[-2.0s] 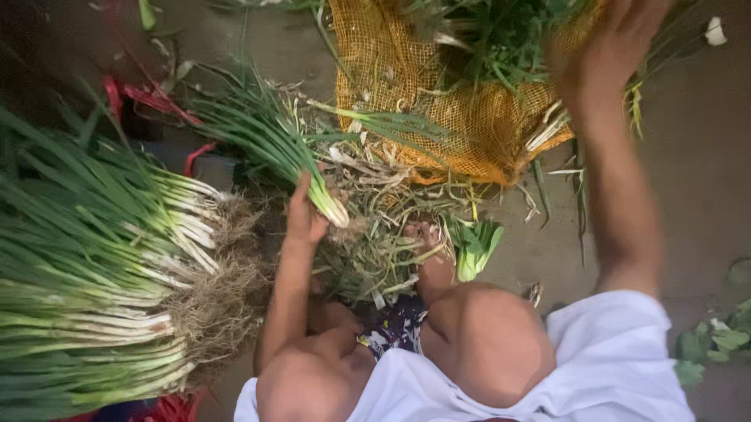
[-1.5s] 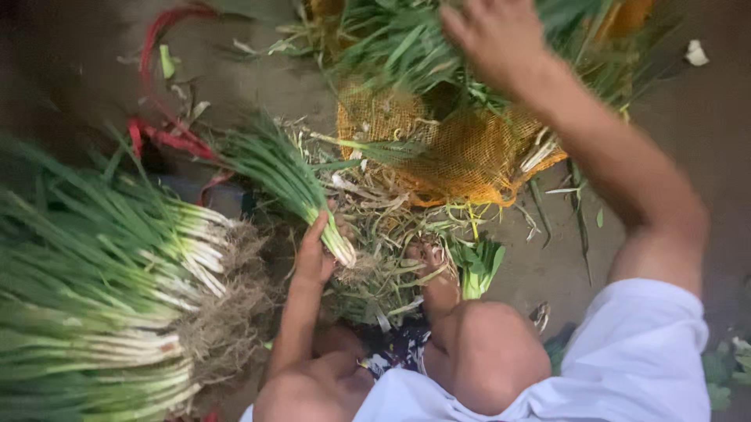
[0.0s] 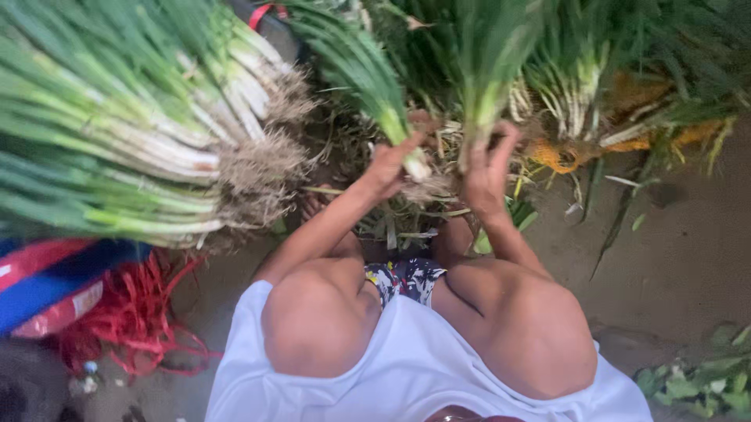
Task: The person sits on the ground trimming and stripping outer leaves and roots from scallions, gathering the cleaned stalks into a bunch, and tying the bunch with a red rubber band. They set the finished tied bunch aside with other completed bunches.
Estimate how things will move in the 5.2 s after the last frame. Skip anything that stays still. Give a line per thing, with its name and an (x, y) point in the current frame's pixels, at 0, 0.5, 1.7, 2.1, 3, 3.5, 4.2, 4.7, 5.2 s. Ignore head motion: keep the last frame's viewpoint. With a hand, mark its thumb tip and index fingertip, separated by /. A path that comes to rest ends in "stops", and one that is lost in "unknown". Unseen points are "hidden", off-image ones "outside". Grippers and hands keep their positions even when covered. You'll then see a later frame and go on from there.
small bunch of scallions: (378, 94) (402, 109) (378, 94) (384, 104) (387, 105) (390, 103) (415, 80) (490, 34) (352, 46)
left hand: (420, 138)/(423, 121) (430, 161)/(436, 148) (384, 113)/(395, 103) (403, 135)/(410, 128) (393, 128)/(407, 128) (401, 140)/(409, 134) (435, 152)/(439, 146) (340, 212)/(363, 184) (183, 136)/(143, 102)
right hand: (477, 137)/(492, 121) (441, 128)/(448, 120) (410, 255)/(410, 251) (435, 110)/(430, 99) (443, 73)/(435, 54) (473, 19)/(466, 17) (468, 124)/(466, 106) (540, 76)/(519, 60) unknown

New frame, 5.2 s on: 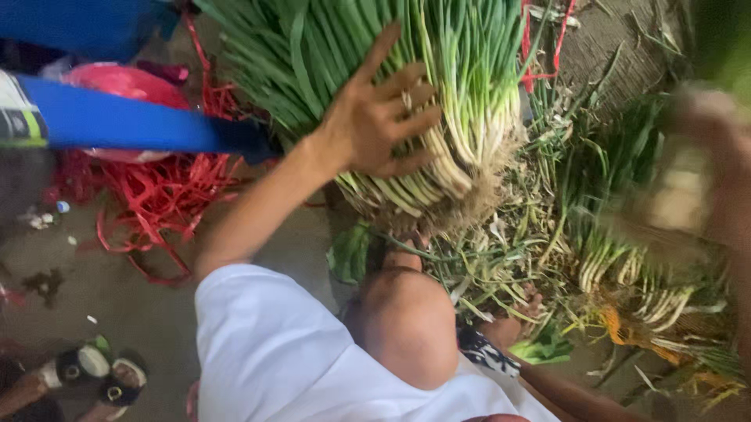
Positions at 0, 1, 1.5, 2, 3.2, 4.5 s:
small bunch of scallions: (610, 191) (396, 33) (409, 31) (409, 31) hidden hidden
left hand: (435, 149)/(434, 107) (465, 5)/outside outside (487, 3)/outside (411, 112)/(416, 111) (458, 118)/(487, 106)

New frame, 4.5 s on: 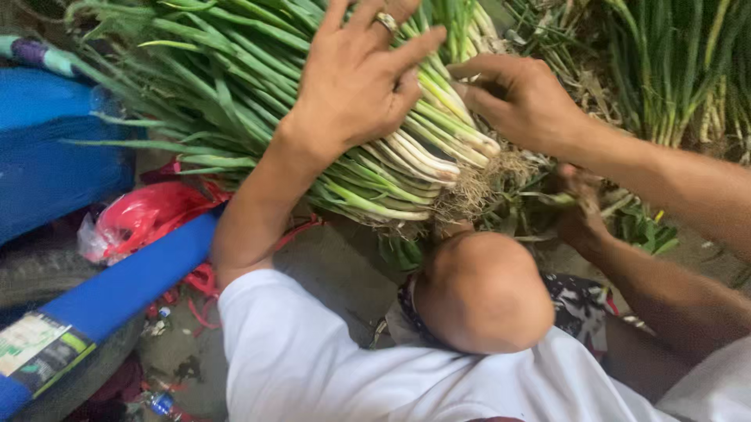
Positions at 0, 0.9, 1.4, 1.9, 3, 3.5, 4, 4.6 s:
large bundle of scallions: (334, 111) (334, 111) (334, 111) (334, 111) (334, 111) (334, 111) (334, 111) (238, 35)
red plastic tie: hidden outside outside (293, 238) (324, 128) (295, 169) (286, 156) (282, 65)
left hand: (405, 70)/(429, 39) (391, 72)/(389, 51) outside (256, 198)/(250, 205) (343, 154)/(315, 142) (300, 171)/(313, 187) (186, 189)/(269, 154) (310, 102)/(242, 110)
right hand: (464, 95)/(454, 79) outside (361, 25)/(358, 26) (231, 189)/(220, 202) (322, 150)/(319, 136) (277, 218)/(255, 200) (317, 132)/(281, 124) (218, 41)/(252, 72)

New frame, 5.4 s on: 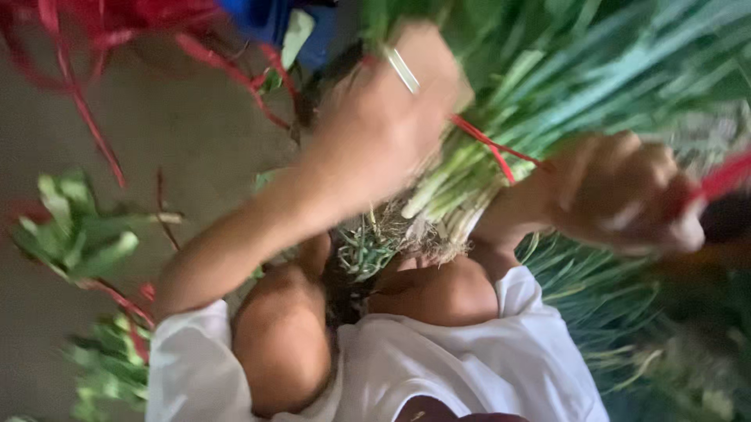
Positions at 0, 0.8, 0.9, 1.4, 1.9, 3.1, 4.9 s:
red plastic tie: (499, 149) (486, 161) (492, 152) (501, 156) (477, 181) (472, 175) (474, 106)
left hand: (434, 107)/(440, 56) (453, 148)/(474, 147) (470, 137)/(485, 138) (484, 133)/(501, 136) (448, 159)/(466, 162) (402, 156)/(421, 138) outside
right hand: (698, 204)/(639, 220) (484, 176)/(497, 159) (484, 176)/(491, 153) (519, 163)/(527, 152) (480, 183)/(475, 162) unknown

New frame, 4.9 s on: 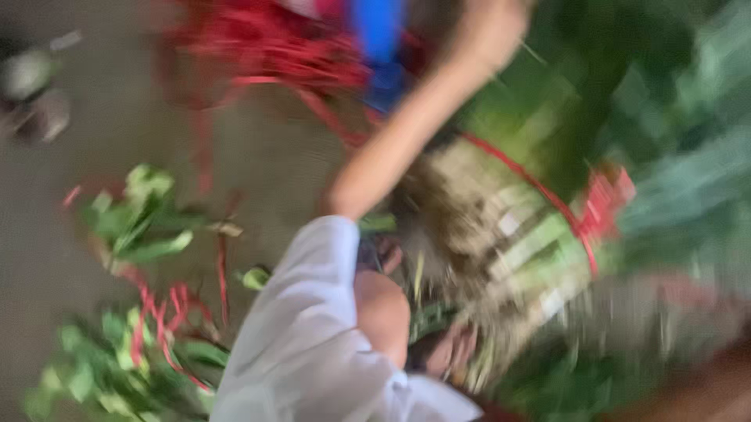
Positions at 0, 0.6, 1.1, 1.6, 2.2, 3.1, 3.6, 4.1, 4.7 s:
large bundle of scallions: (587, 164) (587, 164) (587, 164) (587, 164) (587, 164) (570, 159) (562, 157) (565, 200) (565, 201)
red plastic tie: hidden (642, 11) (640, 113) (646, 119) (675, 122) (638, 142) (614, 161) (608, 208) (612, 218)
left hand: outside (633, 54)/(658, 54) (633, 119)/(657, 110) (637, 112)/(644, 107) (699, 111)/(690, 105) unknown
right hand: (735, 262)/(722, 263) (692, 151)/(682, 149) (649, 142)/(683, 122) (654, 130)/(664, 134) (693, 151)/(711, 143) (728, 213)/(692, 204) (719, 280)/(684, 272) (676, 304)/(656, 303) (693, 305)/(669, 297)

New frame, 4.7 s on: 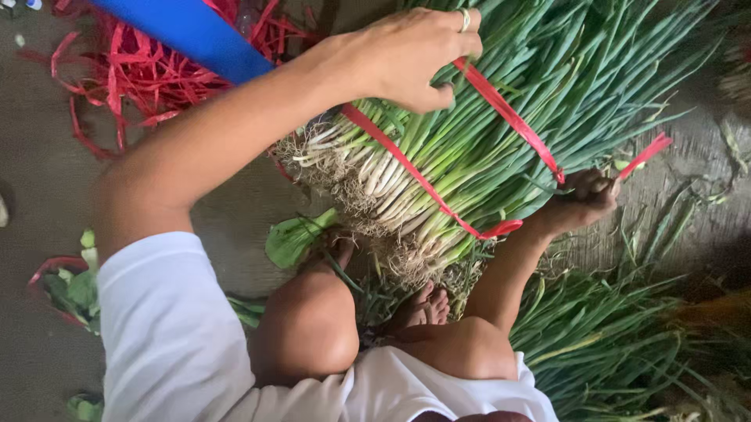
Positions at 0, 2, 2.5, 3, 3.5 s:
large bundle of scallions: (469, 129) (461, 125) (459, 128) (464, 150) (436, 157)
red plastic tie: (522, 129) (506, 118) (508, 130) (498, 170) (476, 162)
right hand: (622, 187)/(599, 187) (601, 181)/(578, 185) (609, 191)/(584, 189) (587, 211)/(569, 213) (568, 210)/(550, 210)

